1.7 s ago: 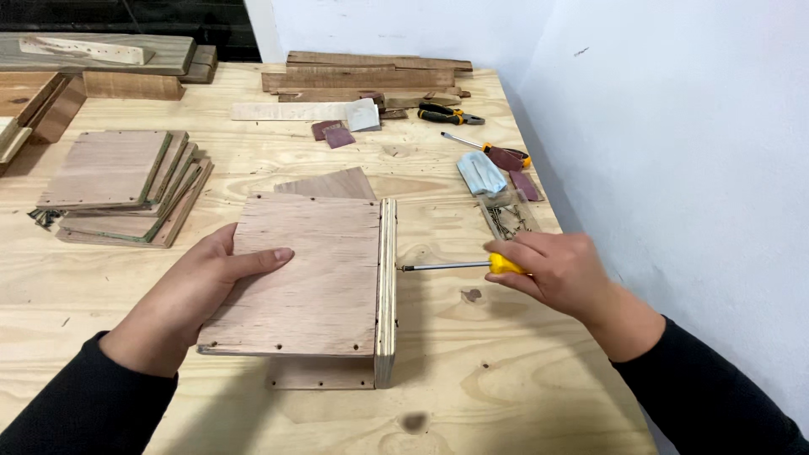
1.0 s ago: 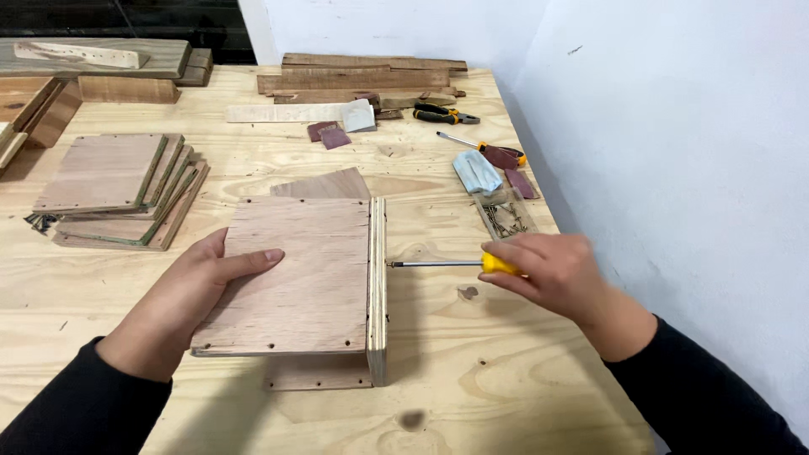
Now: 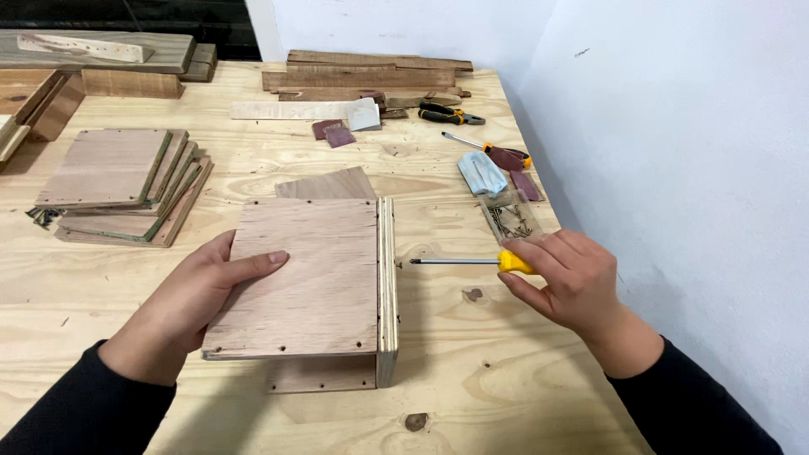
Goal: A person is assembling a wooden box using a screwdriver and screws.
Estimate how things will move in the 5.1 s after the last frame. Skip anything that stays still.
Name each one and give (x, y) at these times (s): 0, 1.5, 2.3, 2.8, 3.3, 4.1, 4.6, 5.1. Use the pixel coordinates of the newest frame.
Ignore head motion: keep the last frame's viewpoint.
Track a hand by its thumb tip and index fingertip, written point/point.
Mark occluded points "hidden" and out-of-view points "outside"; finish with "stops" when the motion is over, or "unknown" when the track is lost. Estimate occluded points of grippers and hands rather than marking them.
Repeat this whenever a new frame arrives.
yellow-handled screwdriver: (498, 260) (495, 285) (494, 280) (483, 281) (481, 286) (479, 271) (478, 273) (478, 264)
left hand: (293, 251)/(280, 228) (284, 264)/(290, 244) (287, 266)/(294, 242) (283, 262)/(293, 239) (288, 263)/(291, 239) (282, 255)/(286, 237) (301, 253)/(280, 227) (306, 248)/(284, 220)
right hand: (500, 271)/(505, 245) (502, 293)/(511, 276) (497, 287)/(501, 261) (490, 299)/(488, 277) (487, 292)/(491, 296) (485, 285)/(486, 264) (485, 274)/(487, 294) (485, 268)/(487, 267)

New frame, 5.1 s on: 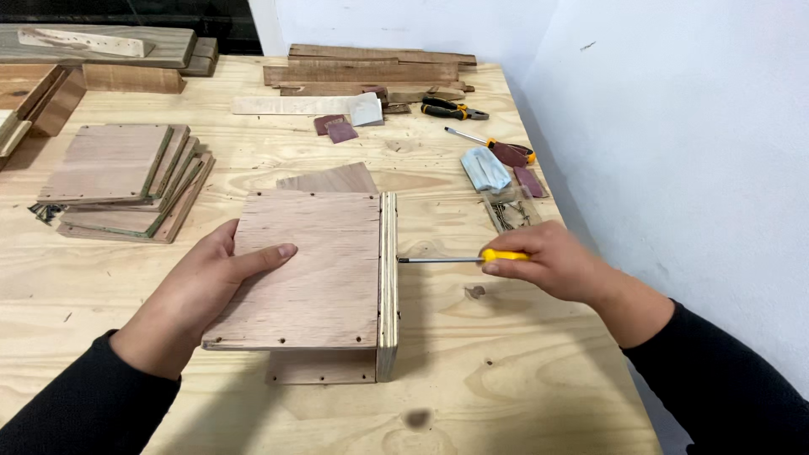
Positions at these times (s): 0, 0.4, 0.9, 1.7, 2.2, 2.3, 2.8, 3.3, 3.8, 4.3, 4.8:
three-sided plywood box assembly: (316, 278) (311, 277) (311, 279) (328, 315) (383, 320) (370, 324) (367, 309) (367, 309) (364, 310) (378, 289) (346, 302)
yellow-handled screwdriver: (480, 259) (476, 256) (477, 259) (470, 262) (519, 295) (514, 310) (489, 303) (489, 318) (491, 321) (502, 317) (497, 318)
left hand: (306, 244)/(284, 215) (298, 245)/(279, 220) (297, 246)/(275, 219) (271, 291)/(267, 254) (267, 283)/(263, 263) (236, 269)/(259, 262) (364, 293)/(345, 245) (377, 293)/(371, 258) (381, 317)/(368, 280) (349, 383)/(333, 357) (340, 391)/(319, 372)
right hand: (487, 263)/(490, 262) (482, 268)/(481, 260) (482, 268)/(488, 251) (457, 259)/(440, 272) (495, 296)/(489, 305) (489, 309)/(484, 318) (472, 287)/(456, 287) (488, 310)/(491, 289) (498, 312)/(505, 291) stops

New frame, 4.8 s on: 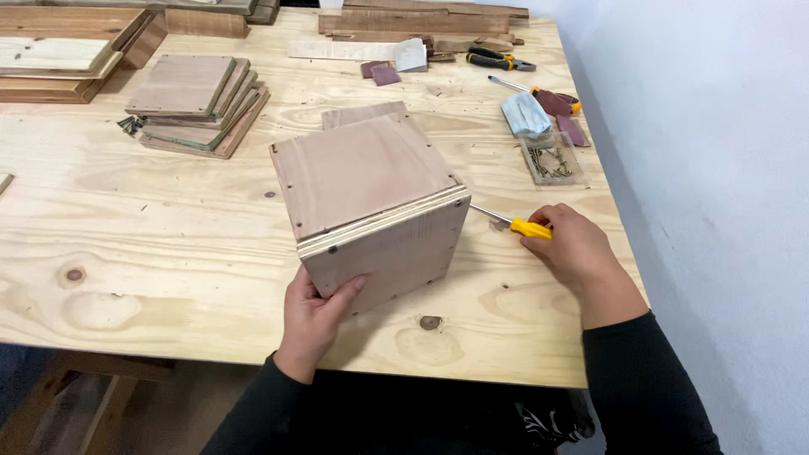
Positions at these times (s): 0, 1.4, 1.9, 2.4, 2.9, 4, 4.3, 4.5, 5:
three-sided plywood box assembly: (375, 209) (370, 216) (370, 214) (372, 208) (383, 205) (377, 244) (399, 245) (409, 234) (433, 212)
yellow-handled screwdriver: (514, 225) (501, 210) (508, 213) stops
left hand: (363, 283)/(346, 263) (409, 330)/(391, 300) (285, 140)/(328, 148) (261, 172)/(330, 176) (336, 269)/(366, 229) (270, 235)/(294, 217) (288, 204)/(324, 193) (322, 188)/(356, 183) (348, 138)/(317, 139)
right hand: (524, 241)/(532, 225) (508, 227)/(510, 212) (563, 160)/(563, 159) (502, 223)/(502, 209) (459, 245)/(458, 204) (394, 301)/(379, 289) (459, 317)/(461, 307) (468, 283)/(473, 247) (567, 212)/(545, 173)

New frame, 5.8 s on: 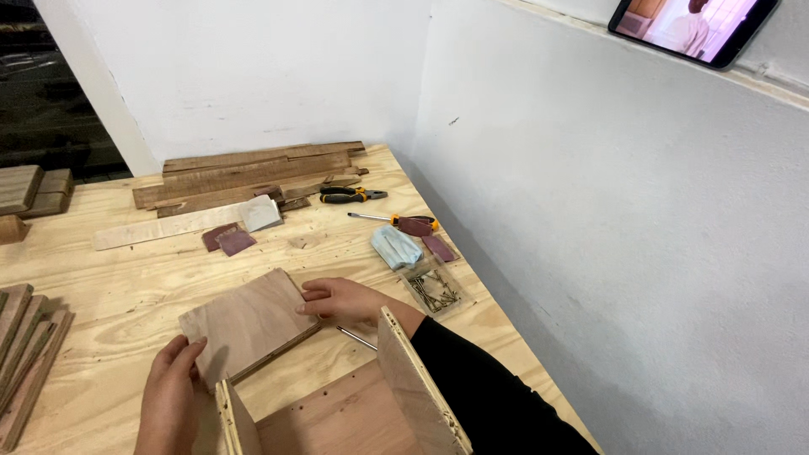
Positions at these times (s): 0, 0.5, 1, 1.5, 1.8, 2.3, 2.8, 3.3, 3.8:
square plywood panel: (249, 322) (256, 303) (362, 316) (330, 304) (345, 334) (351, 340) (317, 329) (312, 334) (324, 344)
left hand: (198, 343)/(185, 337) (218, 333)/(212, 307) (261, 388)/(268, 346) (253, 379)/(240, 382) (220, 362)/(249, 344) (209, 354)/(214, 352) (232, 366)/(213, 319) (204, 374)/(232, 331) (244, 431)/(227, 387)
right hand: (296, 313)/(296, 289) (312, 288)/(309, 273) (378, 329)/(380, 301) (377, 287)/(384, 283) (410, 291)/(401, 288) (405, 283)/(401, 284) (361, 283)/(346, 251) (375, 341)/(335, 314) (342, 342)/(334, 313)

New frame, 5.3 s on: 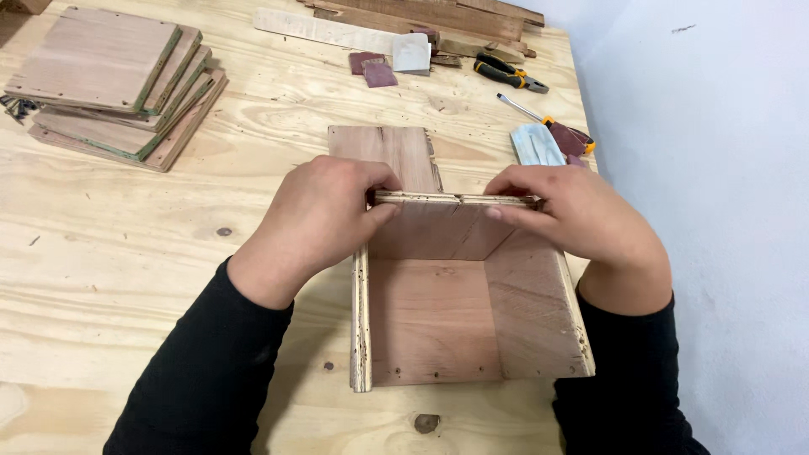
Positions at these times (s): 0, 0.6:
left hand: (387, 210)/(390, 194) (417, 194)/(410, 206)
right hand: (492, 209)/(490, 197) (541, 205)/(533, 207)

